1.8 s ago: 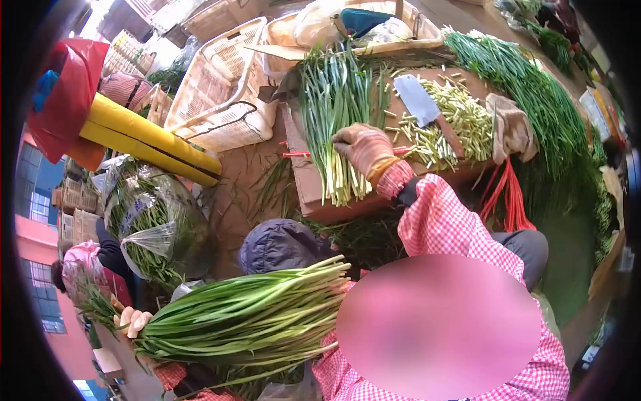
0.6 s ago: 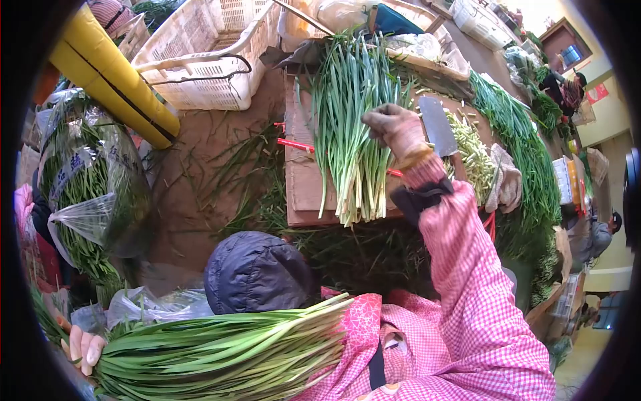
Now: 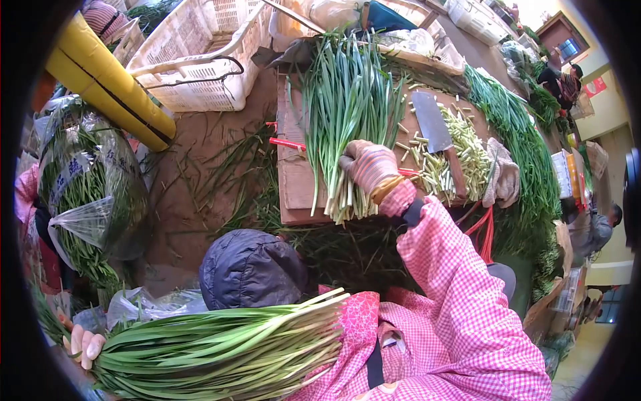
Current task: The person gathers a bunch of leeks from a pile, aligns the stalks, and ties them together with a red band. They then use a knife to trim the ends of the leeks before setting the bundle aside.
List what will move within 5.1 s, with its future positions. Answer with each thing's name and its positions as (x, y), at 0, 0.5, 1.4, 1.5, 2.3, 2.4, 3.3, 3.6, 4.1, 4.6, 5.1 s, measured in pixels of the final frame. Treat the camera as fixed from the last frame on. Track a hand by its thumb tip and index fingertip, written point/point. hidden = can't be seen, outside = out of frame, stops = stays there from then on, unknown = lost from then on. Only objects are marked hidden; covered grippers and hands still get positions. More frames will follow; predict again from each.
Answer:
bunch of green leeks: (218, 351) (224, 343) (344, 114) (365, 93) (365, 123) (366, 122) (356, 120) (348, 117) (352, 116) (364, 112) (360, 120)
left hand: (67, 337)/(75, 345) (64, 327)/(68, 316) outside outside (330, 57)/(319, 65) (329, 94)/(311, 112) (373, 159)/(317, 137) (374, 159)/(321, 140) (371, 150)/(342, 141) (389, 164)/(339, 125) (332, 137)/(309, 130)
right hand: (342, 160)/(350, 156) (353, 273)/(335, 240) (390, 287)/(345, 251) (405, 257)/(367, 224) (388, 180)/(375, 172) (389, 180)/(376, 172) (380, 186)/(391, 198) (344, 270)/(332, 263) (414, 187)/(410, 191) (399, 149)/(401, 152) (424, 247)/(417, 247)

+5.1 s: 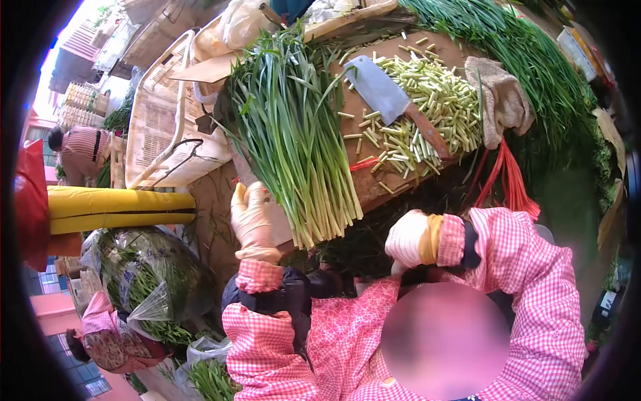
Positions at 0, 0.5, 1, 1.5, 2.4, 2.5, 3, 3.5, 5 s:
bunch of green leeks: (295, 138) (295, 138) (295, 138) (295, 138) (275, 138) (275, 137) (279, 144) (286, 137) (311, 148)
red band: (363, 164) (254, 191) (254, 190) (249, 201) (273, 198) (270, 195) (271, 192) (279, 188) (308, 218)
left hand: (260, 185)/(247, 183) (238, 189)/(238, 193) (237, 186)/(238, 186) (243, 202)/(246, 199) (263, 198)/(260, 192) (265, 199)/(262, 191) (262, 201)/(256, 191) (311, 205)/(279, 185) (258, 126)/(285, 118)
right hand: (392, 252)/(388, 251) (377, 166)/(379, 166) (356, 173)/(347, 160) (343, 178)/(337, 167) (264, 203)/(248, 183) (263, 203)/(251, 186) (265, 199)/(263, 192) (277, 199)/(270, 188) (321, 228)/(311, 219)

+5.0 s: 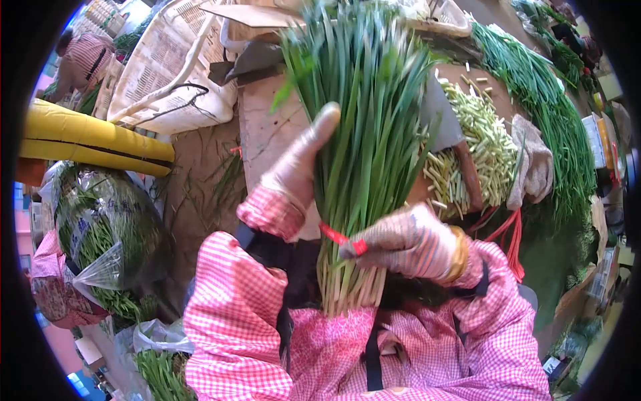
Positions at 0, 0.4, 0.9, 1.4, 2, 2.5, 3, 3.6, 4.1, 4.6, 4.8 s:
bunch of green leeks: (361, 150) (358, 51) (426, 97) (404, 127) (407, 125) (398, 127) stops
red band: (340, 239) (308, 123) (295, 164) (339, 148) stops
left hand: (326, 102)/(353, 105) (302, 11)/(316, 20) (385, 89)/(366, 80) (271, 91)/(268, 88) (305, 171)/(283, 126) (301, 160)/(300, 150) (295, 149)/(292, 143) (297, 161)/(296, 153) (294, 150)/(290, 146) (245, 169)/(241, 169) (230, 173)/(229, 174)
right hand: (364, 262)/(355, 247) (353, 161)/(341, 141) (321, 223)/(309, 194) (324, 159)/(323, 152) (321, 158)/(322, 149) (320, 157)/(319, 150) (320, 158)/(320, 151) (320, 161)/(320, 151) (321, 161)/(319, 151) (321, 159)/(322, 153) (322, 155)/(323, 151)

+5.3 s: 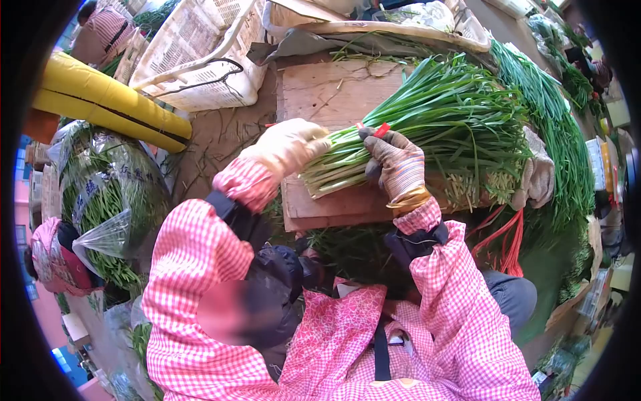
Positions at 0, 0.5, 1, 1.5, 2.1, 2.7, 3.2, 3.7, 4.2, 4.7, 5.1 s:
bunch of green leeks: (426, 122) (421, 123) (426, 122) (432, 121) (429, 122) (445, 124) (445, 119) (433, 118) (439, 115) (436, 107) (429, 112)
red band: (381, 131) (381, 130) (380, 130) (382, 131) (378, 130) (382, 129) (379, 126) (359, 129) (371, 133) (370, 126) (372, 123)
left hand: (321, 144)/(317, 130) (229, 166)/(229, 161) (333, 145)/(328, 137) (259, 143)/(256, 144) (324, 191)/(316, 191) (358, 193)/(343, 147) (365, 154)/(367, 105) (364, 152)/(364, 106) (375, 155)/(365, 106) (375, 156)/(363, 118) (374, 150)/(367, 115)
right hand: (366, 138)/(366, 131) (368, 136)/(367, 130) (366, 137)/(365, 131) (369, 133)/(368, 133) (366, 136)/(364, 130) (369, 132)/(367, 130) (375, 133)/(370, 132) (356, 138)/(356, 131) (383, 91)/(378, 83) (364, 114)/(363, 108) (396, 108)/(394, 96)

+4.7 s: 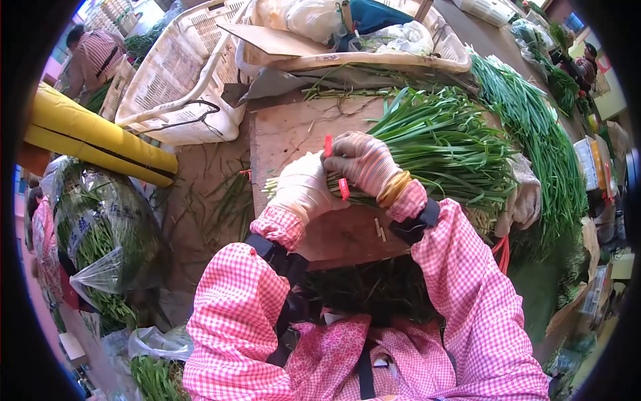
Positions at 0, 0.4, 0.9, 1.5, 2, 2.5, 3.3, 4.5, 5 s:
bunch of green leeks: (406, 150) (400, 155) (395, 150) (401, 158) (399, 155) (381, 169) (451, 344) (302, 236) (348, 211)
red band: (338, 175) (340, 170) (333, 177) (342, 168) (333, 192) (335, 202) (477, 370) hidden hidden
left hand: (344, 204)/(332, 165) (343, 199)/(335, 162) (343, 190)/(334, 163) (348, 187)/(340, 160) (338, 195)/(338, 182) (334, 214)/(321, 161) (487, 235)/(542, 233) (357, 305)/(352, 307) (428, 149)/(429, 139)
right hand: (329, 166)/(329, 159) (359, 163)/(356, 149) (338, 202)/(333, 189) (334, 181)/(335, 169) (330, 179)/(327, 151) (343, 186)/(347, 179) (532, 374)/(530, 362) (368, 191)/(364, 184) (382, 210)/(386, 208)

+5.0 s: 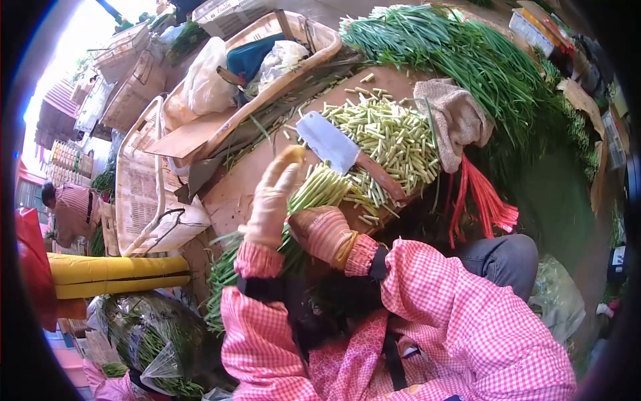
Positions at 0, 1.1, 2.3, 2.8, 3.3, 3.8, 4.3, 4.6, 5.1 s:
bunch of green leeks: (275, 241) (270, 243) (267, 242) (266, 241) (261, 242) (280, 246) (261, 249) (259, 245) (259, 244)
red band: hidden hidden (310, 236) (306, 233) (303, 230) (299, 228) hidden hidden hidden
cleaver with wooden handle: (340, 150) (340, 150) (339, 140) (368, 137) (336, 182) (336, 183) (337, 185) (334, 186) (342, 180)
left hand: (284, 166)/(290, 154) (343, 216)/(313, 177) (339, 207)/(303, 168) (338, 209)/(313, 183) (337, 208)/(314, 187) (310, 190)/(286, 168) (336, 221)/(303, 181) (332, 216)/(307, 192) (331, 213)/(308, 193)
right hand: (291, 228)/(296, 224) (332, 248)/(325, 233) (372, 156)/(370, 128) (397, 195)/(396, 173) (378, 218)/(380, 214) (374, 224)/(376, 211) (371, 225)/(375, 206) (369, 223)/(373, 207) (377, 224)/(381, 207)

